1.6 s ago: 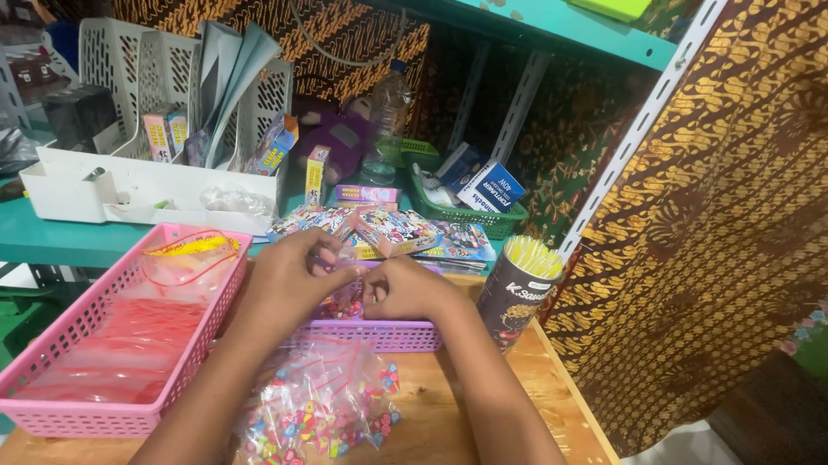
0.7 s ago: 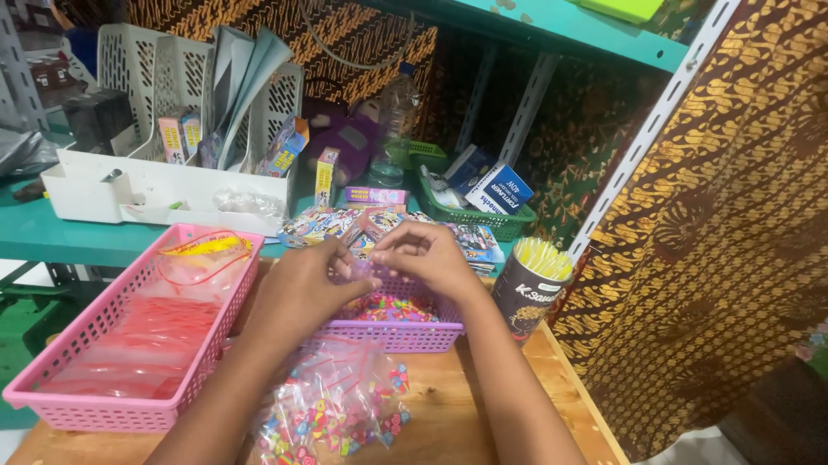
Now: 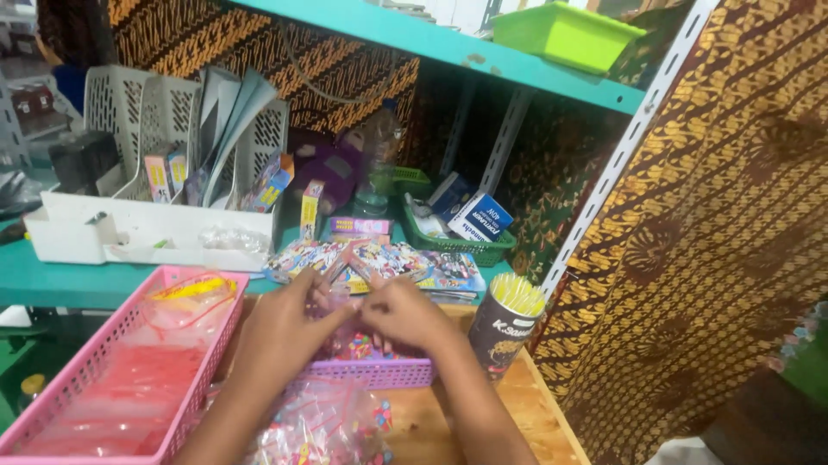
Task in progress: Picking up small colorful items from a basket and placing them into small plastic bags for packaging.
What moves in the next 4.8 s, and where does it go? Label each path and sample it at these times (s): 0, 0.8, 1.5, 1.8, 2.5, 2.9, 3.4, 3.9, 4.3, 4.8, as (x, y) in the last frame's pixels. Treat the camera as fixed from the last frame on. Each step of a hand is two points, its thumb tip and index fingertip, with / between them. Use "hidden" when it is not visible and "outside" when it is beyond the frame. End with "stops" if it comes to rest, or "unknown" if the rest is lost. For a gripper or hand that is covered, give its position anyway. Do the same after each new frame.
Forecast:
small clear zip bag with colorful beads: (339, 315) (331, 298) (337, 295) (337, 308) (329, 295) (333, 292) (342, 298) (348, 303) (345, 311) (346, 311)
left hand: (357, 307)/(327, 307) (346, 294)/(318, 296) (337, 307)/(334, 294) (333, 297)/(325, 295) (331, 297)/(332, 281) (335, 296)/(336, 290) (333, 286)/(342, 289) (336, 292)/(346, 289) (338, 305)/(347, 299) (335, 304)/(345, 298)
right hand: (363, 312)/(377, 336) (360, 316)/(352, 324) (344, 319)/(349, 325) (358, 314)/(344, 325) (352, 355)/(355, 343) (351, 356)/(357, 345) (366, 294)/(372, 293) (378, 268)/(376, 261) (357, 293)/(352, 282) (363, 302)/(353, 286)

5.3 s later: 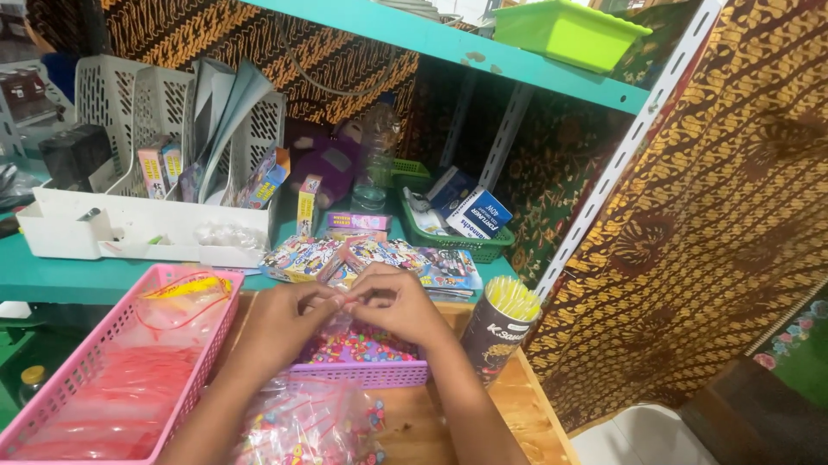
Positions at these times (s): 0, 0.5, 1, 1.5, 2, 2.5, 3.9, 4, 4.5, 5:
left hand: (342, 302)/(345, 300) (339, 297)/(346, 296) (337, 298)/(344, 291) (335, 293)/(340, 288) (331, 286)/(340, 279) (330, 297)/(337, 289) (333, 294)/(336, 293) (333, 294)/(336, 295) (335, 298)/(340, 298) (336, 312)/(344, 306)
right hand: (348, 312)/(343, 300) (355, 310)/(348, 307) (356, 309)/(351, 268) (350, 307)/(351, 272) (350, 316)/(345, 277) (354, 324)/(370, 327) (350, 354)/(359, 345) (349, 347)/(359, 339) (357, 281)/(353, 281) (349, 291)/(346, 287)

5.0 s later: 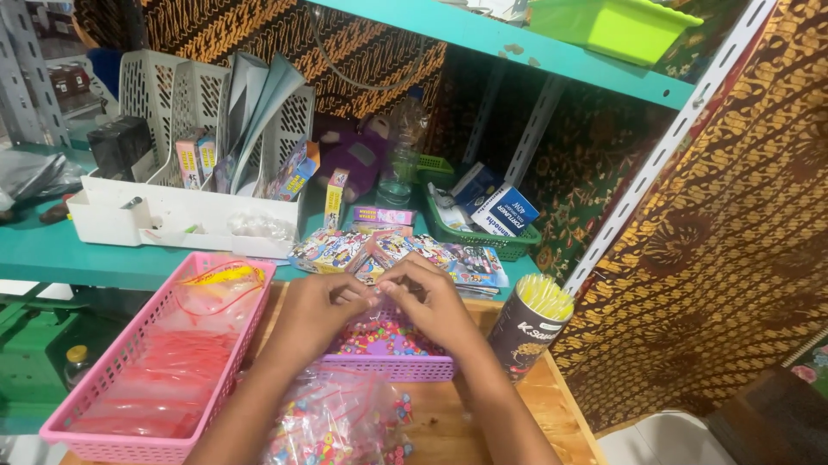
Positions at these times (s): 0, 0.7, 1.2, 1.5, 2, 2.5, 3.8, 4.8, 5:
small clear zip bag with colorful beads: (375, 311) (374, 315) (373, 315) (374, 314) (374, 313) (379, 312) (359, 299) (370, 305) (373, 307)
left hand: (368, 305)/(376, 299) (369, 306)/(373, 298) (373, 306)/(374, 295) (374, 302)/(373, 294) (372, 299)/(374, 288) (376, 296)/(380, 284) (354, 281)/(359, 276) (363, 301)/(368, 292) (369, 303)/(373, 294)
right hand: (382, 285)/(379, 280) (382, 292)/(378, 290) (382, 294)/(377, 292) (378, 293)/(373, 293) (380, 299)/(372, 293) (385, 292)/(391, 257) (384, 344)/(377, 336) (393, 284)/(388, 269) (390, 284)/(388, 274)

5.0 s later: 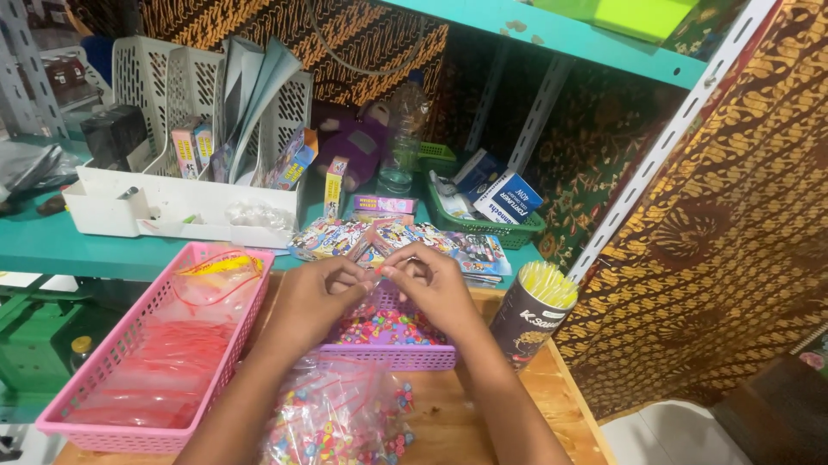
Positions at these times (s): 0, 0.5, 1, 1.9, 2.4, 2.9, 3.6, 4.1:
left hand: (367, 292)/(371, 282) (372, 302)/(372, 291) (369, 292)/(369, 285) (365, 283)/(367, 276) (364, 283)/(371, 273) (372, 284)/(377, 273) (360, 273)/(361, 270) (365, 280)/(369, 276)
right hand: (389, 272)/(386, 262) (386, 279)/(377, 272) (388, 294)/(377, 285) (387, 269)/(381, 254) (388, 275)/(386, 247) (386, 275)/(388, 250) (393, 274)/(383, 273) (394, 280)/(387, 277)

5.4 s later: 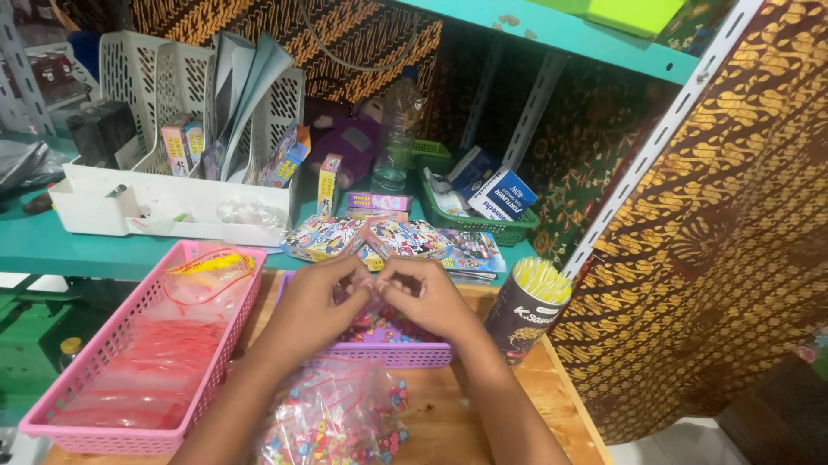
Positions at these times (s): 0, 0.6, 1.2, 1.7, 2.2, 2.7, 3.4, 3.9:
small clear zip bag with colorful beads: (373, 307) (378, 303) (379, 347) (371, 435) (382, 425) (348, 444) (319, 451) hidden
left hand: (368, 293)/(366, 296) (373, 281)/(368, 287) (390, 325)/(376, 331) (372, 404)/(361, 420) (375, 446)/(384, 407) (286, 439)/(315, 410) (185, 289)/(189, 292) (199, 299)/(175, 297)
right hand: (381, 292)/(375, 292) (385, 280)/(376, 282) (392, 334)/(386, 335) (384, 416)/(385, 419) (407, 394)/(407, 368) (390, 416)/(392, 414) (379, 412)/(384, 416) (226, 300)/(218, 271)

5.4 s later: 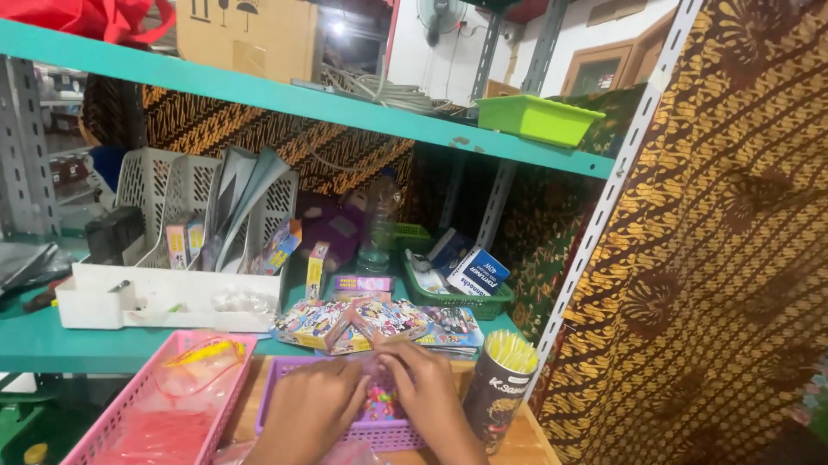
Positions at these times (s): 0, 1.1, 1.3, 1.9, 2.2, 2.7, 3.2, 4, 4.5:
left hand: (368, 383)/(349, 389) (374, 383)/(353, 377) (379, 392)/(361, 385) (367, 388)/(360, 382) (359, 385)/(356, 382) (370, 395)/(355, 389) (357, 380)/(346, 378) (367, 380)/(358, 382) (368, 394)/(373, 356)
right hand: (385, 356)/(375, 350) (375, 364)/(377, 384) (373, 370)/(381, 391) (369, 380)/(367, 391) (372, 375)/(370, 385) (372, 390)/(391, 398) (376, 376)/(372, 374) (373, 369)/(358, 355) (365, 378)/(366, 373)

